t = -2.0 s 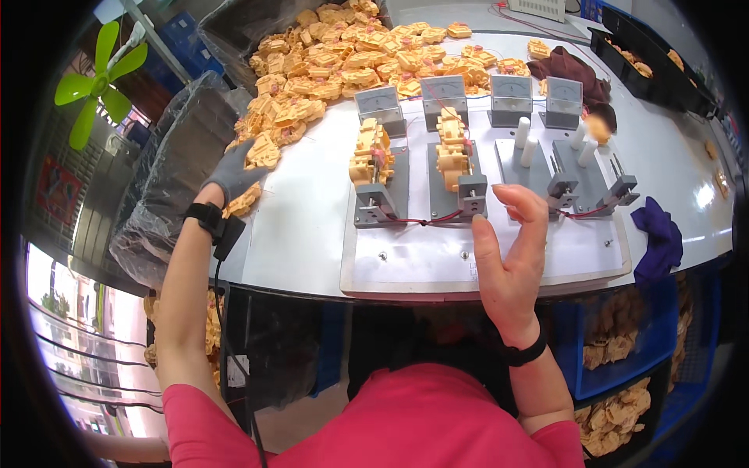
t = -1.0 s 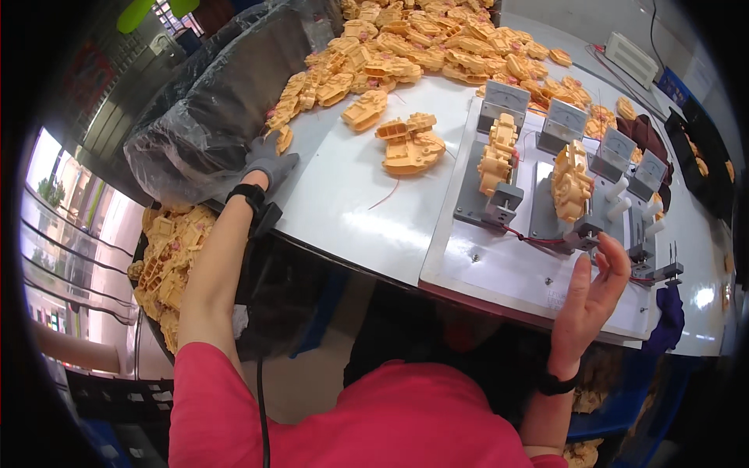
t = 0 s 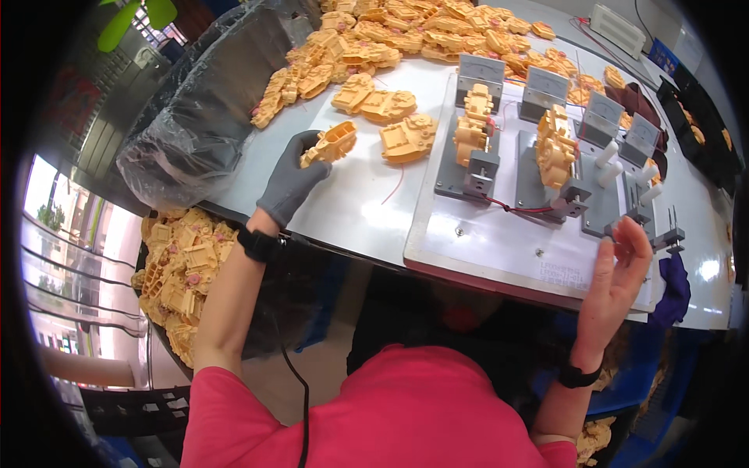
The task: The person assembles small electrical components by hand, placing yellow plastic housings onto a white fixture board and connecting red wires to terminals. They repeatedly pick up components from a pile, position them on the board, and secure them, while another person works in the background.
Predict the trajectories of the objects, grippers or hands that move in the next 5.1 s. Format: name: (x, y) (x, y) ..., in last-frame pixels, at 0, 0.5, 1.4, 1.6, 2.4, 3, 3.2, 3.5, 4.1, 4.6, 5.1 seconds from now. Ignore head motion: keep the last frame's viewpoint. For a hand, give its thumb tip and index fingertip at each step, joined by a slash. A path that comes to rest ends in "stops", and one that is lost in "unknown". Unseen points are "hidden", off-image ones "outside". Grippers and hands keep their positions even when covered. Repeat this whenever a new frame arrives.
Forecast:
yellow plastic gearbox housing: (330, 144) (400, 130) (608, 56) (610, 89) (614, 144) (621, 160) (619, 165) (616, 174) stops
left hand: (329, 165)/(321, 136) (391, 163)/(388, 104) (601, 62)/(609, 41) (588, 79)/(617, 76) (604, 135)/(625, 134) (619, 146)/(630, 142) (604, 168)/(617, 168) (597, 173)/(640, 171) (360, 119)/(365, 101) (338, 160)/(359, 148) (243, 163)/(296, 125)
right hand: (606, 244)/(625, 221) (629, 244)/(645, 226) (621, 246)/(631, 237) (614, 244)/(626, 236) (614, 246)/(627, 239) (616, 250)/(631, 242) (616, 250)/(631, 242) (615, 244)/(629, 229) (608, 256)/(613, 251) (621, 261)/(621, 261) (622, 262)/(621, 262)

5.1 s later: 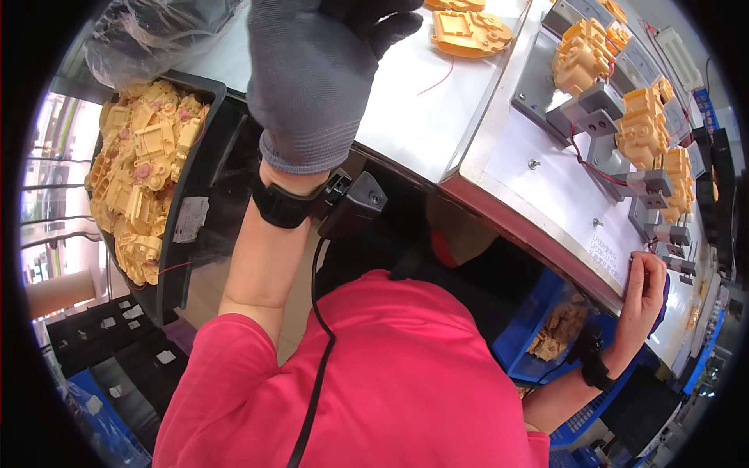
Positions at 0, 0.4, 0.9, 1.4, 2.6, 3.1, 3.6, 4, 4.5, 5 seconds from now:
right hand: (639, 261)/(636, 261) (638, 260)/(636, 258) (637, 257)/(635, 257) (635, 259)/(631, 252) (623, 268)/(627, 263) (629, 272)/(639, 267) (589, 234)/(596, 229) (590, 231)/(597, 226) (591, 229)/(597, 220) (635, 269)/(634, 262)

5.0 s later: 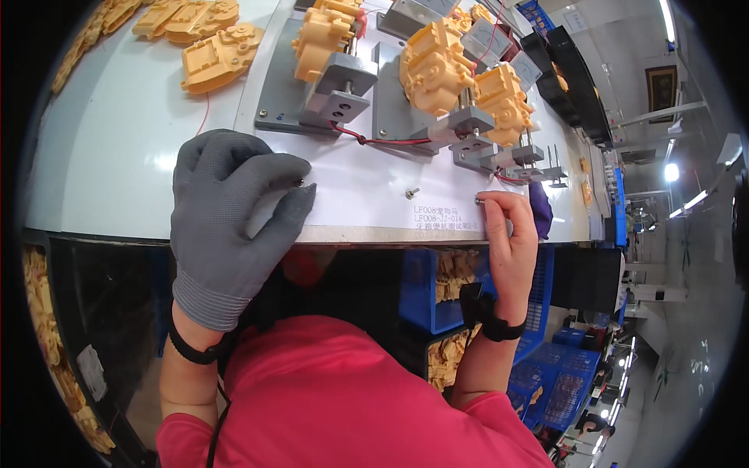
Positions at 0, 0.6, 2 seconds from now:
left hand: (285, 195)/(287, 171) (295, 193)/(288, 171) (307, 199)/(302, 178)
right hand: (490, 203)/(487, 197) (481, 196)/(486, 182) (426, 193)/(430, 173)

